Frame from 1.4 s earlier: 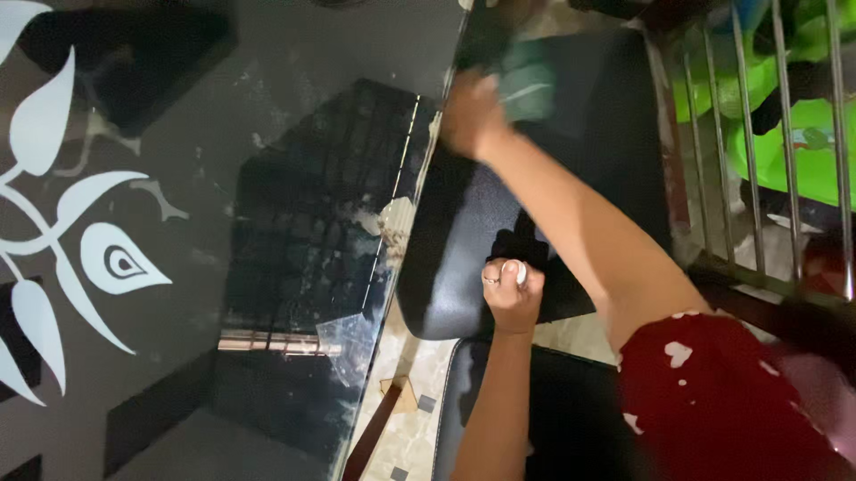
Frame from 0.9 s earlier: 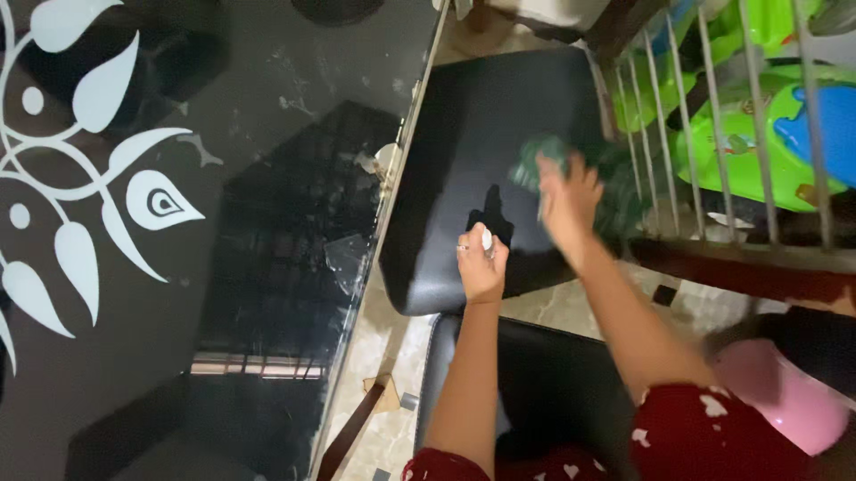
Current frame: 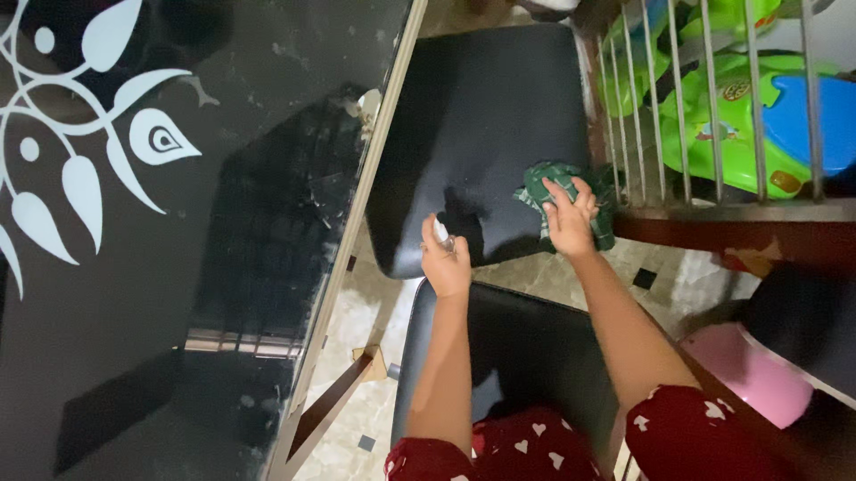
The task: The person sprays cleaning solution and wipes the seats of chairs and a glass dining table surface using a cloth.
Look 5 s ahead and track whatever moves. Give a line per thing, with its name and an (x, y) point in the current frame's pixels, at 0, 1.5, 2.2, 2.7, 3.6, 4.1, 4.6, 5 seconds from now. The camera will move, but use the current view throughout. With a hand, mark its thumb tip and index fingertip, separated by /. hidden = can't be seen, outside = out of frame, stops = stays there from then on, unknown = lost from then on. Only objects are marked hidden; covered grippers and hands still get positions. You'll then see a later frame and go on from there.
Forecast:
green checked cloth: (564, 198) (487, 143) (445, 216) (511, 236) (579, 211) (582, 214) (576, 92) (577, 139)
small spray bottle with white nozzle: (443, 237) (463, 286) (457, 287) (463, 288) (523, 193) (524, 179) (516, 187) (515, 187)
left hand: (458, 237)/(430, 214) (471, 282)/(451, 274) (468, 283)/(442, 278) (473, 281)/(452, 274) (530, 208)/(518, 163) (534, 186)/(523, 153) (520, 184)/(514, 166) (521, 190)/(520, 171)
right hand: (548, 206)/(545, 183) (442, 189)/(426, 170) (442, 266)/(420, 267) (479, 265)/(472, 263) (555, 233)/(564, 209) (554, 233)/(564, 210) (531, 100)/(531, 71) (543, 141)/(548, 114)

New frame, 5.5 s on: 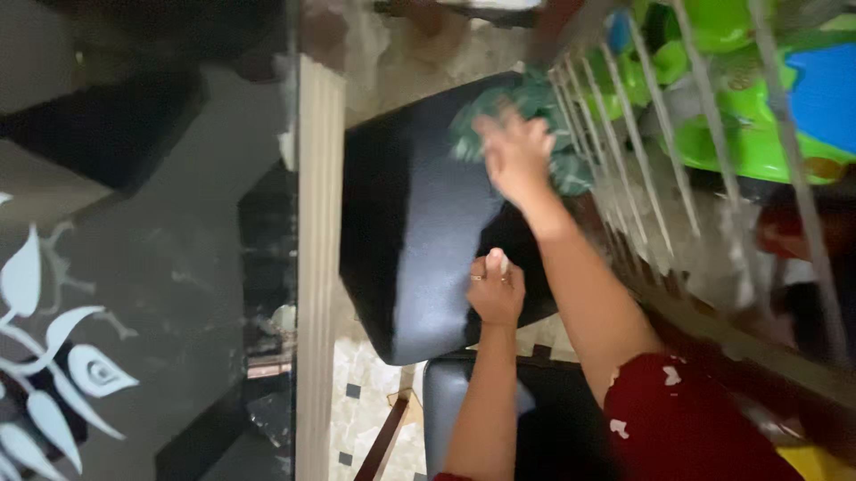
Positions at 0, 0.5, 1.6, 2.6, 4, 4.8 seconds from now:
green checked cloth: (524, 127) (511, 105) (403, 238) (564, 247) (561, 253) (514, 184)
small spray bottle with white nozzle: (500, 265) (504, 266) (436, 336) (446, 295) (447, 303) (446, 311)
left hand: (508, 262)/(496, 250) (519, 264)/(496, 257) (456, 320)/(428, 323) (456, 292)/(427, 271) (463, 298)/(427, 282) (450, 298)/(428, 295)
right hand: (492, 150)/(476, 122) (444, 129)/(427, 100) (386, 280)/(365, 286) (536, 245)/(536, 221) (519, 259)/(525, 233) (457, 210)/(442, 190)

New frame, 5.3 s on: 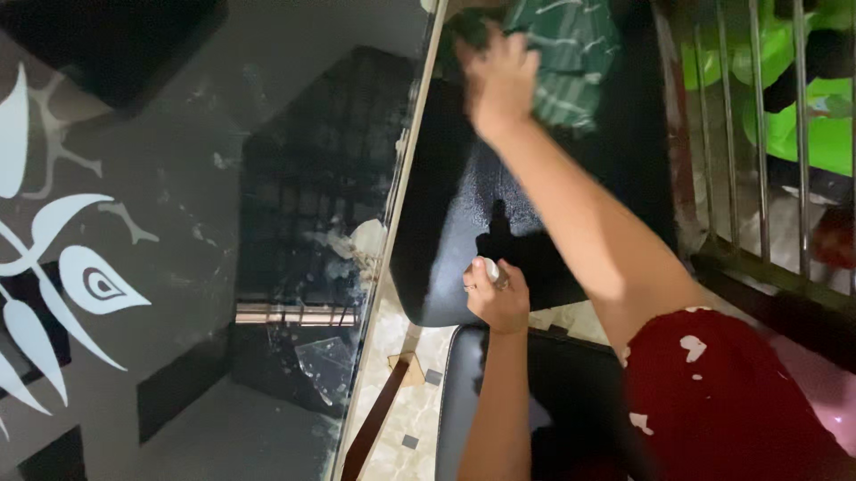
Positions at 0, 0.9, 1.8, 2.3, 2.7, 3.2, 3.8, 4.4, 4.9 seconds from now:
green checked cloth: (548, 56) (611, 46) (488, 282) (481, 236) (459, 258) (614, 255) (447, 309) (383, 376) outside
small spray bottle with white nozzle: (492, 273) (494, 272) (442, 392) (448, 394) (431, 369) (444, 347) outside outside outside
left hand: (501, 262)/(479, 257) (502, 259)/(477, 256) (459, 385)/(441, 378) (467, 381)/(454, 382) (449, 353)/(434, 352) (456, 332)/(438, 330) outside outside outside
right hand: (465, 82)/(455, 61) (561, 50)/(554, 14) (450, 325)/(429, 312) (431, 287)/(425, 272) (424, 324)/(404, 319) (564, 251)/(567, 224) (370, 346)/(379, 311) (351, 424)/(351, 392) outside

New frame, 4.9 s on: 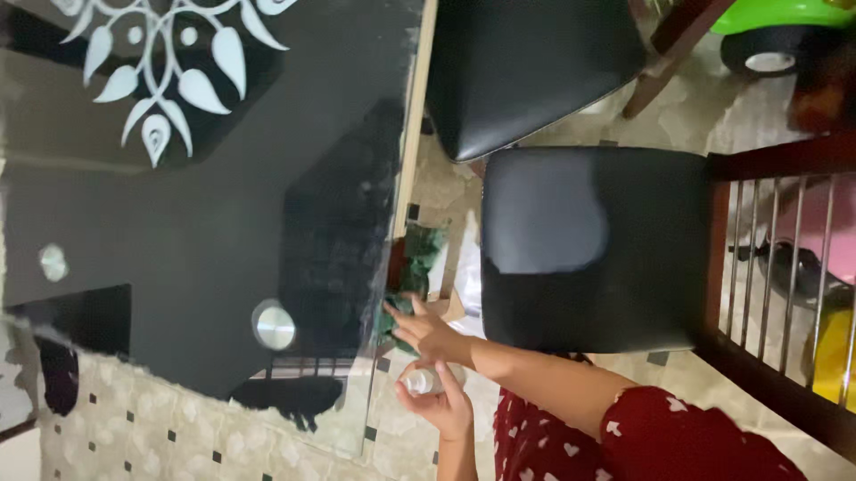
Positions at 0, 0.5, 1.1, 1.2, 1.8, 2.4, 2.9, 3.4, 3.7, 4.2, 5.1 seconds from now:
green checked cloth: (412, 278) (426, 320) (381, 274) (386, 282) (411, 163) (422, 133) (428, 88) (439, 18) outside outside outside
small spray bottle with white nozzle: (425, 381) (374, 442) (360, 403) (360, 402) (390, 343) (453, 226) (477, 164) (477, 99) (466, 91) (474, 55) (447, 55)
left hand: (441, 366)/(399, 381) (391, 421)/(337, 448) (378, 396)/(336, 397) (383, 393)/(337, 397) (407, 324)/(360, 336) (461, 212)/(434, 213) (485, 157)/(465, 145) (484, 91)/(466, 74) (470, 83)/(453, 67) (483, 48)/(460, 25) (456, 49)/(427, 24)
right hand: (395, 333)/(380, 302) (421, 324)/(417, 291) (342, 329)/(322, 305) (347, 328)/(327, 306) (406, 175)/(391, 148) (403, 156)/(394, 141) (420, 80)/(414, 51) (430, 37)/(425, 0) (439, 11)/outside outside outside

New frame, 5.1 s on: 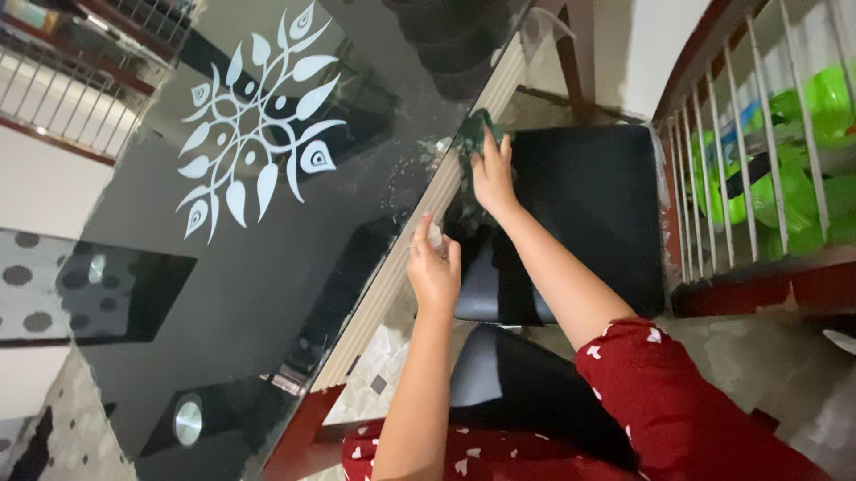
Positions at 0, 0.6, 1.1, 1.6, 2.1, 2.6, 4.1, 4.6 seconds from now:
green checked cloth: (479, 154) (504, 129) (537, 79) (472, 207) (436, 246) (378, 299) (291, 416) (395, 258)
small spray bottle with white nozzle: (435, 240) (426, 257) (435, 251) (407, 307) (353, 393) (314, 437) outside (296, 398)
left hand: (448, 236)/(423, 212) (439, 248)/(407, 231) (451, 244)/(416, 226) (423, 298)/(387, 288) (372, 381)/(329, 379) (330, 424)/(285, 422) outside (313, 388)/(265, 373)
right hand: (476, 157)/(486, 126) (478, 143)/(491, 107) (526, 62)/(543, 30) (443, 211)/(450, 179) (443, 227)/(453, 196) (326, 335)/(305, 318) (257, 459)/(236, 428) (360, 257)/(353, 233)

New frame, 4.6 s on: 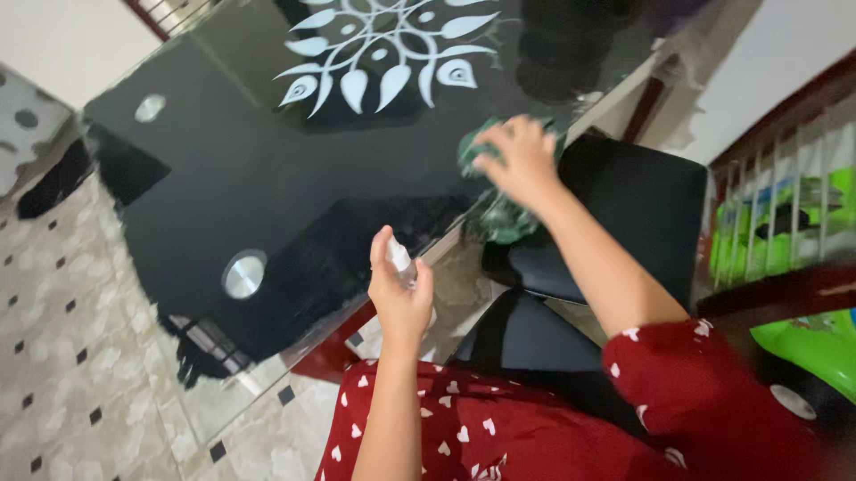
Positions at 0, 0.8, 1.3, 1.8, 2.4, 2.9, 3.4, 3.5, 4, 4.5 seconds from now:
green checked cloth: (508, 180) (547, 148) (520, 118) (457, 157) (331, 261) (343, 254) (326, 285) (331, 284) (292, 353) (212, 273)
small spray bottle with white nozzle: (403, 263) (379, 180) (333, 189) (248, 260) (132, 349) (115, 318) (82, 313) (77, 310) (40, 289) (89, 226)
left hand: (418, 261)/(386, 229) (394, 173)/(346, 137) (350, 190)/(292, 149) (264, 252)/(204, 224) (155, 342)/(103, 315) (135, 317)/(106, 284) (103, 309)/(82, 275) (92, 316)/(81, 280) (50, 292)/(55, 258) (94, 235)/(106, 207)
right hand: (476, 168)/(479, 145) (491, 125)/(495, 99) (430, 106)/(433, 83) (360, 173)/(364, 140) (261, 297)/(241, 273) (290, 271)/(287, 243) (276, 284)/(274, 258) (285, 237)/(301, 213) (285, 282)/(310, 265) (200, 220)/(217, 215)

